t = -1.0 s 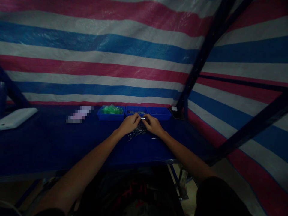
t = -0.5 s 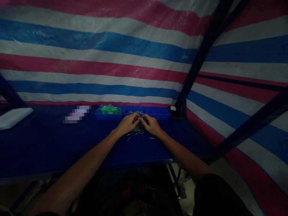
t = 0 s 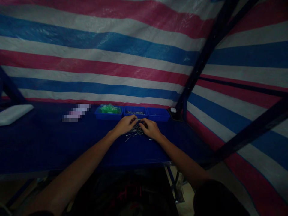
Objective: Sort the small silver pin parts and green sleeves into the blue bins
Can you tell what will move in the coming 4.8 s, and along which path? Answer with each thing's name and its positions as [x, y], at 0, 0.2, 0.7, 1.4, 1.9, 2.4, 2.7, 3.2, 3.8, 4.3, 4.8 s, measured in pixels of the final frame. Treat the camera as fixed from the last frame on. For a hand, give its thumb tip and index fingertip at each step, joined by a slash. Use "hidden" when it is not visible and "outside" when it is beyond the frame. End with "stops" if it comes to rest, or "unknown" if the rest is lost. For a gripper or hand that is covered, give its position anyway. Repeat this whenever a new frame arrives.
left hand: [138, 120]/[138, 121] [140, 121]/[140, 121] [139, 122]/[139, 120] [140, 121]/[139, 122] [141, 123]/[141, 117] [139, 120]/[140, 121] [139, 118]/[137, 124] [140, 120]/[139, 121] [136, 127]/[137, 125] [134, 125]/[137, 125] [136, 122]/[138, 115]
right hand: [140, 124]/[140, 122] [142, 120]/[142, 122] [142, 120]/[140, 122] [141, 122]/[140, 119] [142, 121]/[142, 122] [141, 123]/[141, 117] [141, 121]/[140, 120] [141, 122]/[141, 119] [147, 113]/[147, 113] [139, 116]/[138, 116] [138, 122]/[136, 121]

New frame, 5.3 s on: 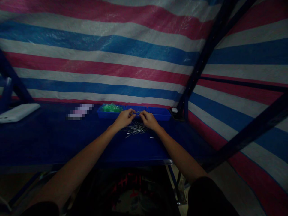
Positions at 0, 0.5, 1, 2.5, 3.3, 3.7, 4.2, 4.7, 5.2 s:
left hand: [136, 115]/[136, 114] [134, 112]/[134, 116] [135, 112]/[134, 116] [128, 123]/[128, 123] [134, 114]/[135, 113] [134, 112]/[134, 114] [136, 113]/[136, 114] [135, 113]/[135, 115] [135, 116]/[135, 117]
right hand: [140, 115]/[140, 118] [140, 114]/[139, 114] [140, 113]/[139, 115] [153, 109]/[154, 106] [139, 113]/[139, 117] [140, 113]/[139, 114] [140, 113]/[139, 113] stops

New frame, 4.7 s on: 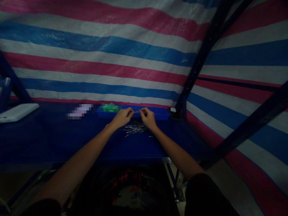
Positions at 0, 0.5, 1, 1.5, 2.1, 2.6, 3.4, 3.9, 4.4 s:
left hand: [134, 113]/[134, 115] [134, 116]/[134, 116] [133, 113]/[132, 117] [133, 112]/[132, 117] [132, 110]/[131, 113] [133, 113]/[133, 116] [130, 123]/[131, 123] [130, 117]/[131, 119] [131, 117]/[133, 118]
right hand: [140, 111]/[140, 113] [139, 112]/[139, 115] [139, 112]/[139, 111] [138, 114]/[138, 114] [136, 114]/[137, 110] [145, 108]/[144, 110] [138, 116]/[137, 117] stops

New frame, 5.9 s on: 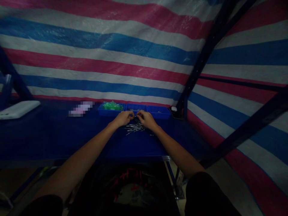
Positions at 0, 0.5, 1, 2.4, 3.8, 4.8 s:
left hand: [132, 118]/[134, 118] [133, 115]/[134, 115] [134, 114]/[135, 115] [131, 123]/[131, 124] [135, 111]/[134, 113] [135, 113]/[135, 112]

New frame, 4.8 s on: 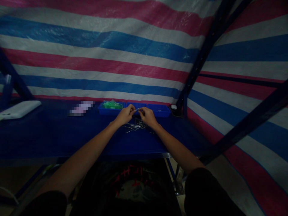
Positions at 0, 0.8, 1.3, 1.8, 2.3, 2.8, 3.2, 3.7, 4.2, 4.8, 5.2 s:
left hand: [135, 112]/[135, 111] [135, 109]/[134, 111] [135, 110]/[133, 115] [135, 109]/[134, 113] [136, 109]/[137, 108] [136, 109]/[135, 112] [136, 111]/[136, 114] [131, 119]/[132, 120] [134, 112]/[134, 112] [135, 109]/[135, 110] [134, 108]/[135, 109]
right hand: [139, 112]/[138, 112] [139, 111]/[139, 112] [137, 112]/[137, 113] [138, 110]/[137, 111] [142, 108]/[141, 110] [139, 110]/[138, 111] [141, 109]/[140, 110] [147, 107]/[148, 105] [138, 113]/[138, 113] [139, 110]/[138, 111] [139, 109]/[139, 110]

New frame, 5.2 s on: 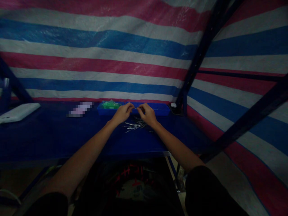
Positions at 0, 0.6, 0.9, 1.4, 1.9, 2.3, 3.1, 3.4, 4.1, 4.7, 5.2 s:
left hand: [133, 108]/[134, 109] [133, 120]/[134, 119] [130, 116]/[132, 117] [132, 110]/[134, 111] [133, 109]/[133, 111] [133, 109]/[133, 109] [134, 108]/[133, 110] [134, 107]/[133, 109] [135, 108]/[134, 109] [133, 107]/[133, 111] [133, 107]/[134, 107]
right hand: [138, 108]/[138, 109] [156, 103]/[157, 103] [140, 111]/[140, 111] [137, 113]/[137, 113] [137, 111]/[137, 108] [139, 109]/[138, 110] stops

